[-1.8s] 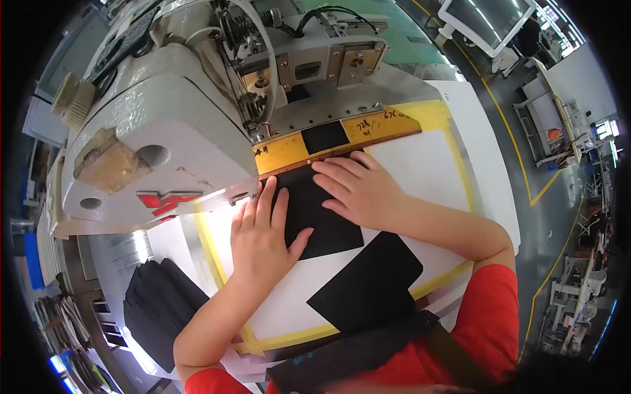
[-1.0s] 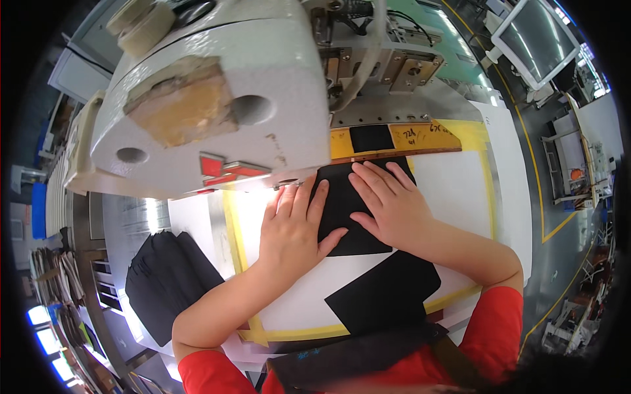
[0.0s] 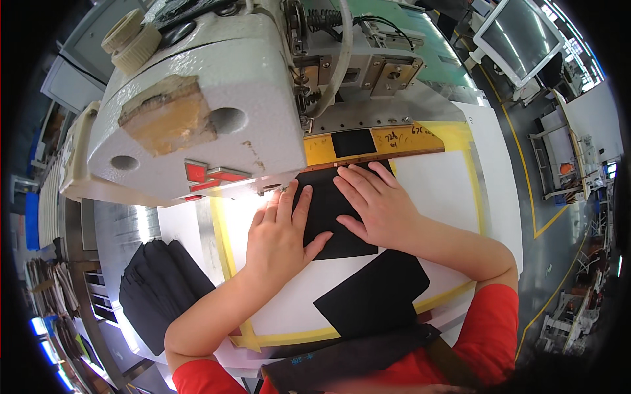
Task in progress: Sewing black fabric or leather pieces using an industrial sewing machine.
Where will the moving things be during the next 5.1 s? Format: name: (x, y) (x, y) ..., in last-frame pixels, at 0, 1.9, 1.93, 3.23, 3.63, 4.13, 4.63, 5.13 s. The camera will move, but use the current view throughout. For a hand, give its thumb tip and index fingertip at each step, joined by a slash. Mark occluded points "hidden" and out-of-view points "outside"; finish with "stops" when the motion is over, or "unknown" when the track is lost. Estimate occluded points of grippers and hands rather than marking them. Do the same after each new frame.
black notched fabric piece: (330, 212) (339, 216) (340, 215) (338, 207) (339, 203) (329, 199) (356, 178) (371, 172)
left hand: (325, 234)/(306, 188) (321, 229)/(303, 192) (328, 228)/(311, 191) (368, 225)/(362, 182) (383, 220)/(372, 179) (194, 301)/(191, 317) (184, 292)/(188, 304) (322, 228)/(305, 224)
right hand: (343, 218)/(339, 178) (380, 218)/(376, 181) (382, 217)/(379, 181) (387, 212)/(382, 177) (398, 205)/(390, 176) (364, 235)/(346, 207) (374, 216)/(365, 195) (383, 194)/(377, 184)

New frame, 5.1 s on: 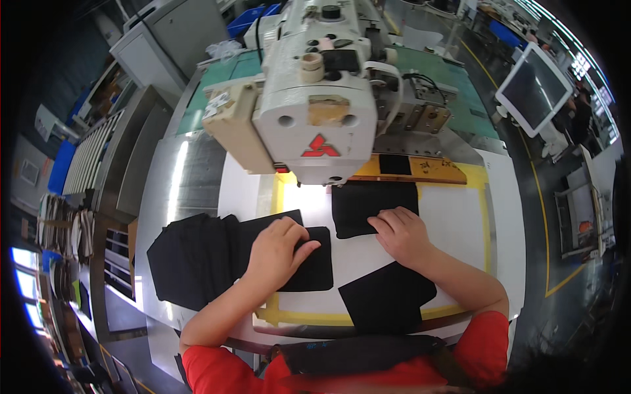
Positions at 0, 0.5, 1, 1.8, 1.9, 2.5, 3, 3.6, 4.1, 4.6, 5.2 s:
black notched fabric piece: (375, 207) (557, 250) hidden hidden hidden hidden hidden hidden hidden hidden hidden
black rounded rectangular fabric piece: (296, 259) (320, 253) (310, 256) (306, 235) (329, 232) (375, 204) (375, 195) stops
left hand: (313, 247)/(299, 240) (324, 223)/(314, 216) (320, 223)/(314, 218) (300, 206)/(283, 188) (302, 212)/(288, 190) (360, 248)/(358, 205) (361, 241)/(358, 197) (355, 241)/(356, 203) (360, 241)/(360, 207) (358, 243)/(358, 209) (353, 244)/(354, 209)
right hand: (383, 232)/(377, 219) (572, 266)/(579, 256) (481, 337)/(480, 334) (348, 235)/(339, 227) (372, 223)/(364, 215) (394, 240)/(391, 214) (383, 236)/(392, 201) (385, 237)/(396, 204) (391, 236)/(402, 204) (392, 235)/(403, 205) (386, 238)/(397, 207)

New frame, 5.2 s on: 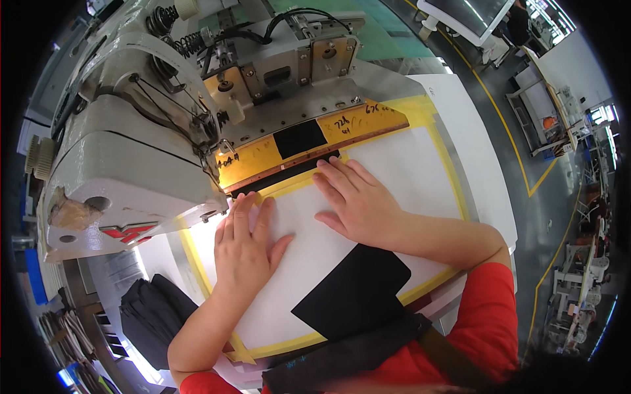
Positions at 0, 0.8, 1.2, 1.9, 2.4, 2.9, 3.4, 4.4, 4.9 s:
black notched fabric piece: (355, 293) (355, 301) (319, 292) (298, 222) (297, 220) (296, 221) (297, 221) (299, 216) (297, 213)
left hand: (285, 238)/(267, 200) (326, 298)/(320, 272) (296, 279)/(286, 267) (281, 236)/(264, 204) (287, 239)/(263, 199) (290, 244)/(265, 201) (290, 242)/(267, 199) (282, 243)/(262, 197) (283, 241)/(260, 199)
right hand: (320, 215)/(319, 175) (360, 276)/(360, 264) (333, 265)/(334, 253) (273, 180)/(292, 174) (277, 174)/(297, 172) (272, 177)/(296, 174) (273, 177)/(295, 175) (313, 163)/(336, 155) (334, 157)/(352, 148)

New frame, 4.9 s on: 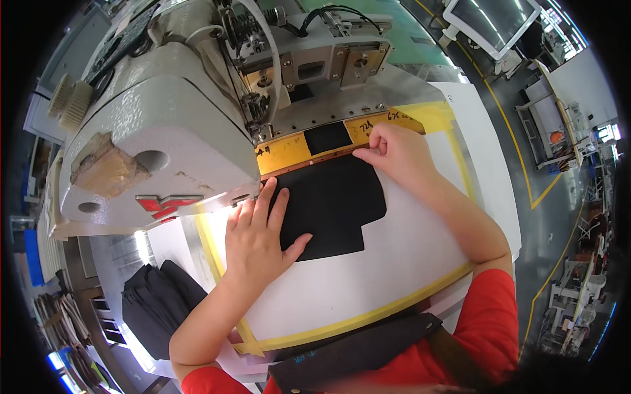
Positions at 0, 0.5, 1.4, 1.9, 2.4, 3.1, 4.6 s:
right hand: (357, 158)/(375, 151) (335, 210)/(321, 179) (321, 219)/(310, 183) (325, 215)/(310, 185) (337, 210)/(325, 177) (335, 212)/(324, 176) (345, 214)/(336, 175)

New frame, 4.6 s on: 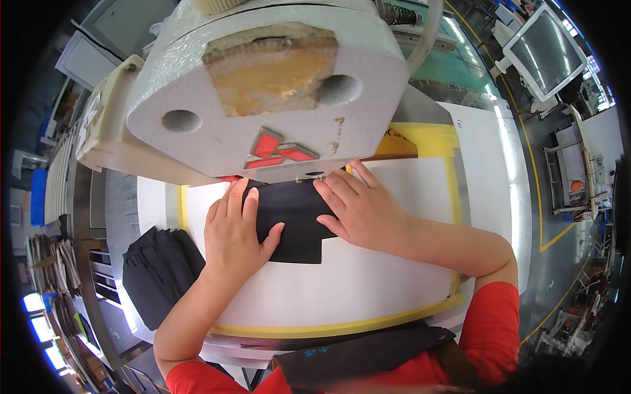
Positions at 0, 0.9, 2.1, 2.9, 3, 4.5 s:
black notched fabric piece: (291, 217) (293, 212) (289, 195) (392, 151) (397, 148) (427, 175)
stack of black notched fabric pieces: hidden hidden outside (223, 370) (223, 369) (110, 335)
left hand: (275, 224)/(254, 191) (330, 230)/(317, 186) (336, 305)/(320, 281) (218, 359)/(213, 368) (219, 361)/(212, 368) (130, 377)/(118, 374)
right hand: (322, 219)/(318, 182) (352, 214)/(345, 179) (356, 222)/(338, 203) (413, 180)/(400, 164) (419, 180)/(407, 163) (454, 194)/(461, 183)

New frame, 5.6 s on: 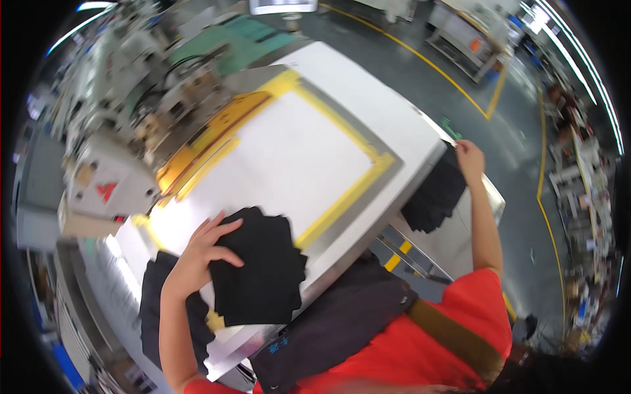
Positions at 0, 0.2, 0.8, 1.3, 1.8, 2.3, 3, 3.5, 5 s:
fanned stack of black rectangular fabric pieces: (168, 310) (168, 310) (182, 318) (162, 331) (150, 331) stops
stack of black notched fabric pieces: (256, 266) (259, 265) (272, 270) (272, 270) (265, 267) (283, 285) (268, 275) stops
black rounded rectangular fabric piece: hidden hidden hidden hidden hidden hidden (147, 345) (184, 273) (211, 168)
left hand: (216, 265)/(234, 265) (210, 261)/(233, 237) (172, 349)/(156, 359) (156, 333)/(138, 338) (149, 330)/(130, 327) (266, 291)/(247, 268) (145, 333)/(155, 342) (167, 259)/(167, 256) (225, 210)/(203, 182)
right hand: (457, 143)/(458, 141) (391, 115)/(386, 110) (174, 277)/(161, 248) (152, 311)/(137, 301) (243, 241)/(211, 242) (285, 269)/(287, 243) (211, 233)/(203, 229) (203, 246)/(194, 249) (240, 188)/(228, 156)

